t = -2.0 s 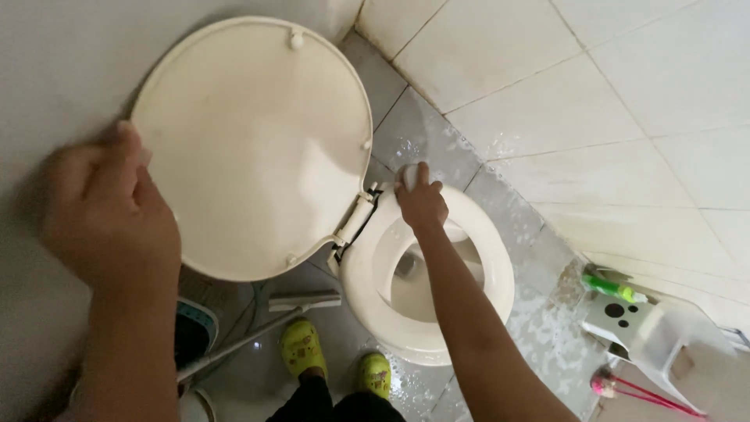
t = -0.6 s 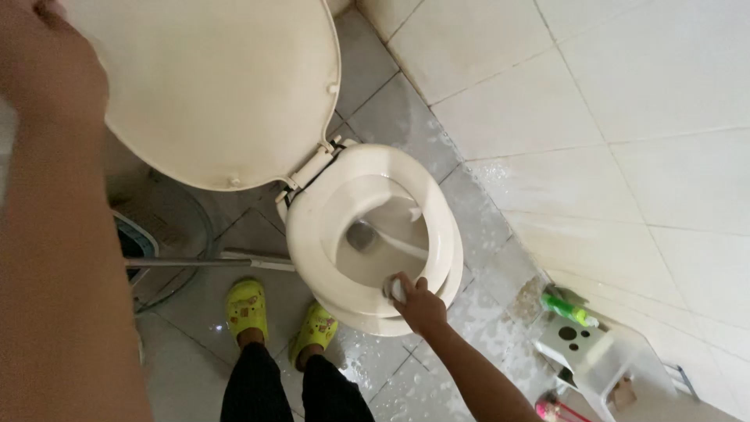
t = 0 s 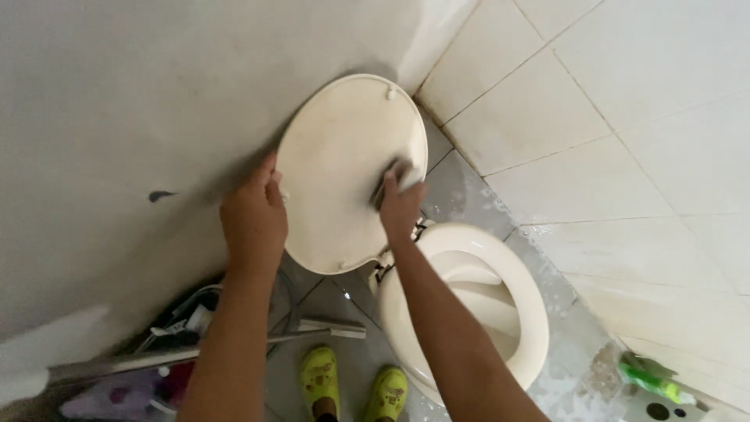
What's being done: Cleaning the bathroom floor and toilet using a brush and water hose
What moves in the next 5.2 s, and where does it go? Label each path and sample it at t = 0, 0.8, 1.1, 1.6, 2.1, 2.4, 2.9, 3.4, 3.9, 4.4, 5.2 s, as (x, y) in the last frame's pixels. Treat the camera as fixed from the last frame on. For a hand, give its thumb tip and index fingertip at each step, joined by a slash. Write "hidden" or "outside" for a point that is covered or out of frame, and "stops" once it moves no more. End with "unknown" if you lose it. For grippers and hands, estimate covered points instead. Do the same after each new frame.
white hand scrub brush: (398, 181) (350, 227) (336, 145) (337, 154) (379, 236) (307, 242) (365, 120) (434, 175) (347, 237) (401, 340) outside
left hand: (274, 176)/(276, 159) (278, 173)/(281, 156) (279, 172)/(283, 155) (280, 178)/(281, 165) (280, 181)/(282, 166) (273, 178)/(275, 165) (278, 177)/(280, 162) (277, 185)/(278, 168) (270, 179)/(273, 169) (328, 343)/(302, 323) outside
right hand: (384, 175)/(412, 181) (334, 239)/(364, 212) (313, 169)/(360, 149) (320, 175)/(365, 146) (358, 236)/(394, 237) (296, 256)/(335, 236) (354, 148)/(394, 129) (412, 180)/(451, 180) (337, 242)/(368, 235) (413, 330)/(414, 335) outside

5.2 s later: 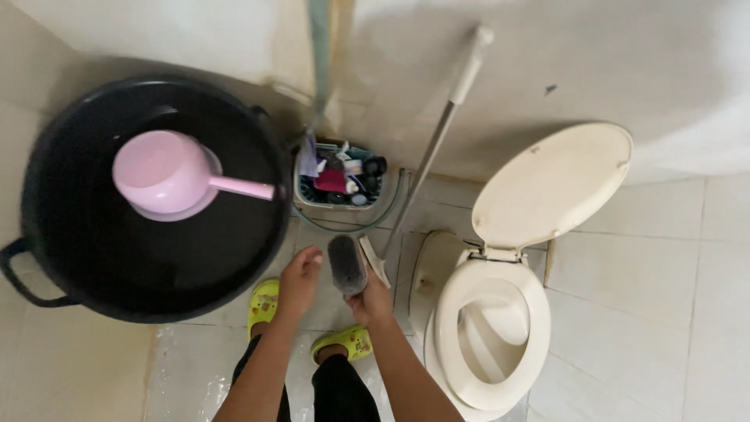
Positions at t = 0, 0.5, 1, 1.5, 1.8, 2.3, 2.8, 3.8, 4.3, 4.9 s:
white hand scrub brush: (347, 264) (111, 297) outside hidden hidden hidden hidden hidden hidden hidden
green water hose: (322, 226) (322, 226) (322, 226) (322, 226) (322, 226) (322, 226) (322, 226) (322, 226) (286, 249) (248, 267)
left hand: (317, 258)/(314, 247) (139, 281)/(150, 263) outside outside (5, 282)/(48, 258) outside outside (355, 246)/(355, 245) (333, 247)/(332, 247) (347, 284)/(329, 291)
right hand: (360, 261)/(352, 273) (114, 262)/(130, 304) outside outside (29, 214)/(23, 199) (353, 234)/(339, 242) (339, 242)/(333, 249) (359, 261)/(356, 260) (352, 276)/(348, 277) (360, 269)/(356, 276)

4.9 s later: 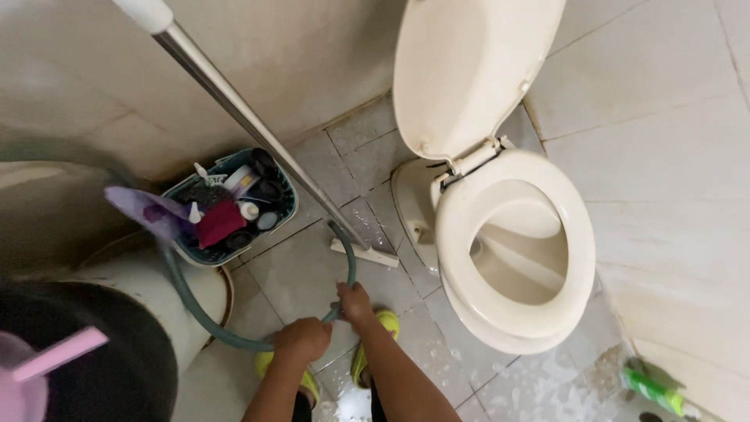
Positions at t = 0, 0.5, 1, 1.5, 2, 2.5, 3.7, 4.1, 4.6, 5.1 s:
green water hose: (240, 341) (252, 376) outside outside (357, 419) (287, 311) (443, 419) outside outside outside
left hand: (330, 323)/(317, 340) outside (536, 271)/(546, 270) (584, 244)/(554, 238) (626, 275)/(597, 282) (658, 243)/(614, 288) (607, 222)/(542, 210) (496, 267)/(448, 248) (509, 404)/(485, 361) outside
right hand: (340, 282)/(342, 290) (440, 316)/(410, 322) outside outside (661, 344)/(615, 337) outside/(582, 12) (625, 279)/(633, 230) (635, 391)/(629, 348) outside outside

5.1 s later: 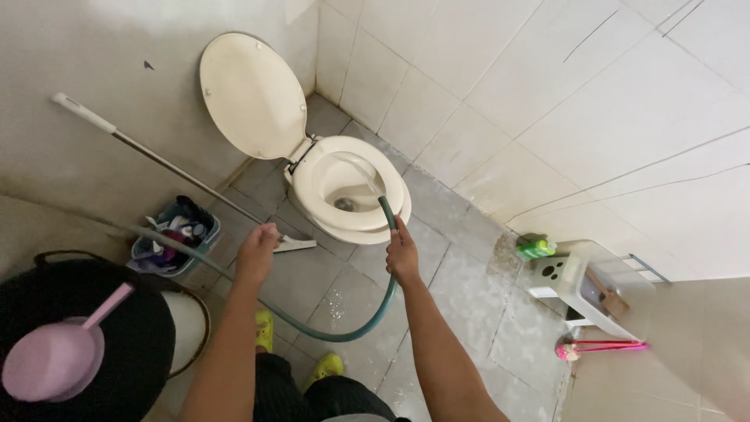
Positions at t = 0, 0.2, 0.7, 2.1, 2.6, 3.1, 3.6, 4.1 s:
green water hose: (299, 327) (286, 317) (259, 300) (266, 302) (278, 326) (263, 350) (230, 345) (228, 350)
left hand: (274, 229)/(274, 226) (260, 228)/(261, 225) (225, 210)/(228, 208) (248, 208)/(251, 209) (291, 222)/(293, 221) (285, 240)/(285, 238) (223, 237)/(227, 240) (226, 233)/(230, 238)
right hand: (396, 231)/(395, 219) (381, 226)/(380, 212) (365, 216)/(367, 203) (406, 239)/(413, 229) (435, 281)/(439, 273) (399, 289)/(403, 280) (344, 262)/(347, 252) (363, 278)/(367, 271)

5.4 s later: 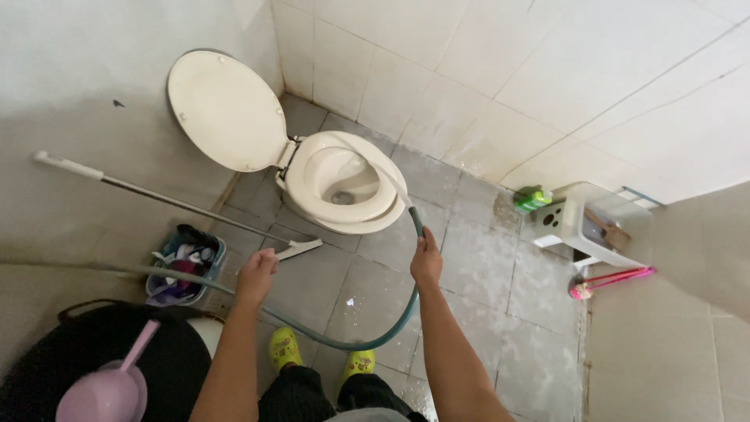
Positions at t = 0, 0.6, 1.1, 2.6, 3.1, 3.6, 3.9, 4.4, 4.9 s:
green water hose: (311, 335) (281, 336) (296, 360) (388, 327) (429, 361) (410, 368) (420, 374) (444, 400) (460, 412)
left hand: (272, 253)/(273, 253) (249, 257)/(251, 256) (275, 255)/(275, 254) (368, 252)/(365, 245) (474, 287)/(468, 286) (505, 350)/(495, 334) (504, 359)/(513, 338) (524, 418)/(523, 396) (551, 350)/(548, 350)
right hand: (421, 240)/(424, 229) (379, 235)/(381, 222) (396, 259)/(397, 249) (515, 257)/(519, 256) (519, 325)/(509, 327) (480, 353)/(482, 356) (516, 359)/(507, 350) (562, 387)/(541, 375) (571, 395)/(552, 388)

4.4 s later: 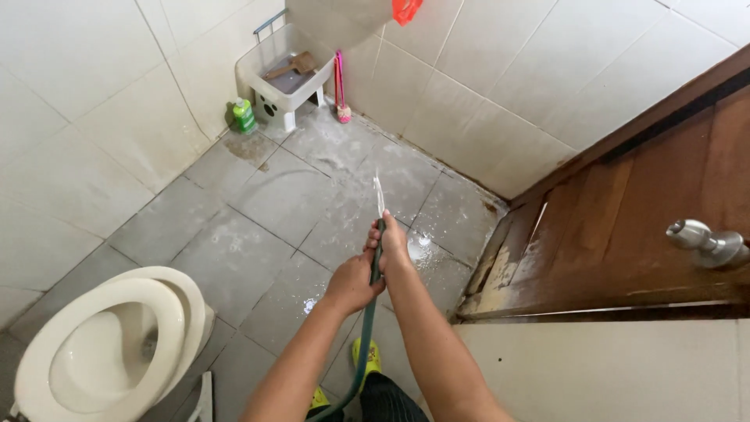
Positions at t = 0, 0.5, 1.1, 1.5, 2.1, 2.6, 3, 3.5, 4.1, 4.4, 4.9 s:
green water hose: (366, 334) (384, 309) (401, 312) (407, 321) (403, 350) (403, 361) (403, 368) (405, 368) (403, 365) (388, 353) (355, 346)
left hand: (390, 279)/(377, 263) (351, 216)/(352, 214) (289, 220)/(290, 218) (269, 227)/(269, 223) (289, 236)/(291, 232) (299, 242)/(302, 237) (303, 247)/(306, 243) (300, 254)/(302, 250) (295, 254)/(297, 250) (274, 255)/(275, 250) (194, 320)/(194, 313)
right hand: (386, 210)/(374, 223) (395, 203)/(387, 217) (423, 210)/(415, 220) (439, 219)/(429, 228) (472, 245)/(459, 250) (490, 251)/(473, 260) (495, 263)/(480, 264) (489, 267)/(475, 267) (479, 260)/(466, 261) (437, 230)/(426, 235) (348, 214)/(342, 225)

